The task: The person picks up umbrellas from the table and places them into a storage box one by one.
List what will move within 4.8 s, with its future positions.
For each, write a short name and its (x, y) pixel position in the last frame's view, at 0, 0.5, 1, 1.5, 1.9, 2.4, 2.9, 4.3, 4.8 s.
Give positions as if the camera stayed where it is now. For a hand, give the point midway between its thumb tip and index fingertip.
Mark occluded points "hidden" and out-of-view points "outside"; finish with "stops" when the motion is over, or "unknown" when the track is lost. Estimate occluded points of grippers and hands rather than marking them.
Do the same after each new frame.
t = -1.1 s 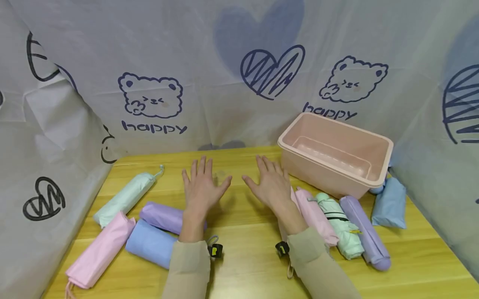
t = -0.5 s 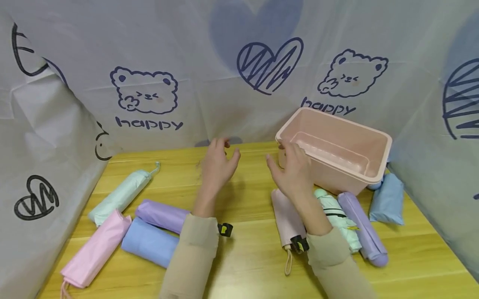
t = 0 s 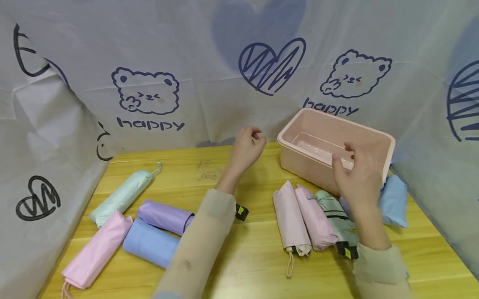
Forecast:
pink plastic storage box: (335, 152) (335, 152) (334, 151) (315, 150) (293, 149) (267, 148) (243, 149) (237, 149) (237, 149)
left hand: (260, 135) (276, 132) (279, 134) (261, 136) (242, 142) (219, 146) (196, 151) (189, 149) (189, 147)
right hand: (334, 149) (382, 157) (375, 162) (359, 156) (333, 149) (308, 142) (282, 138) (277, 137) (290, 136)

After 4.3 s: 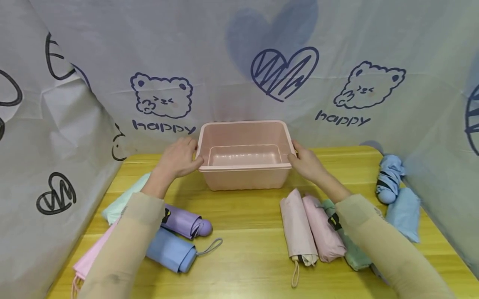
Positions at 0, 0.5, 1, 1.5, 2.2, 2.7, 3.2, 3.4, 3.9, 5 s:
blue and black folded umbrella: (389, 178) (389, 178) (389, 178) (389, 178) (388, 177) (388, 177) (389, 177) (388, 177) (386, 169) (331, 138)
right hand: (286, 145) (300, 145) (342, 140) (372, 151) (383, 175) (381, 176) (383, 176) (383, 174) (379, 165) (327, 133)

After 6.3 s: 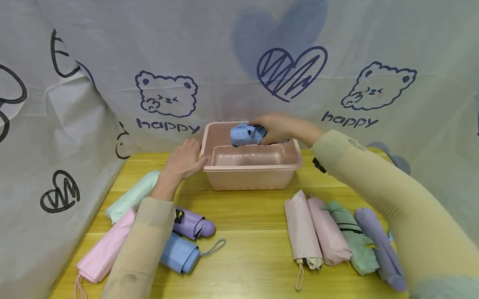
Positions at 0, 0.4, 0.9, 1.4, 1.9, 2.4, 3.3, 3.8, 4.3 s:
blue and black folded umbrella: (254, 135) (241, 140) (237, 148) (237, 154) stops
right hand: (252, 135) (238, 140) (236, 150) (237, 156) (240, 155) (236, 148) (255, 135) (287, 152) (322, 167)

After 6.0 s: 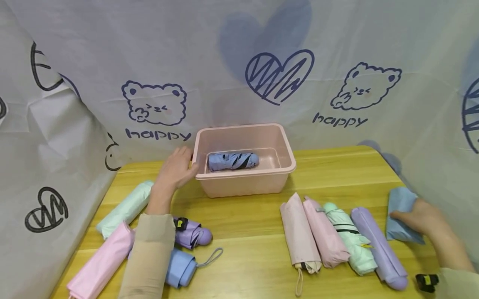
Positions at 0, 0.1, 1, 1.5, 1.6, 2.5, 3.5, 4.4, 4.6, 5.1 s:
light blue umbrella in sleeve: (404, 215) (403, 213) (397, 196) (372, 171) (366, 166) (294, 140) (249, 154) (235, 165) (235, 167) (229, 170)

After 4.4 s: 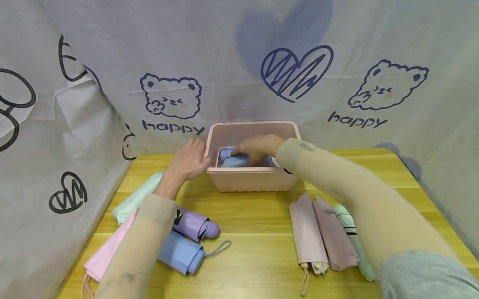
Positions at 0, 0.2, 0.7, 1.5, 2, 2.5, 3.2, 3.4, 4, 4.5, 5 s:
right hand: (239, 160) (238, 162) (233, 164) (236, 159) (240, 144) (258, 134) (307, 154) (323, 165) (356, 200) (367, 216) (369, 222)

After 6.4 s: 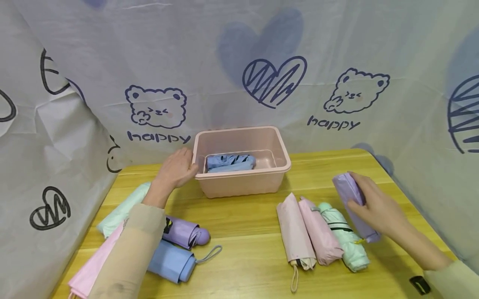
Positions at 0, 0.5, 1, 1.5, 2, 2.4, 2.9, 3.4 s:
long lavender umbrella in sleeve: (356, 207) (329, 175) (294, 152) (265, 144) (245, 154) (241, 163) (234, 166) (233, 170)
right hand: (342, 184) (318, 162) (285, 148) (259, 144) (235, 153) (223, 162) (217, 172) (214, 176)

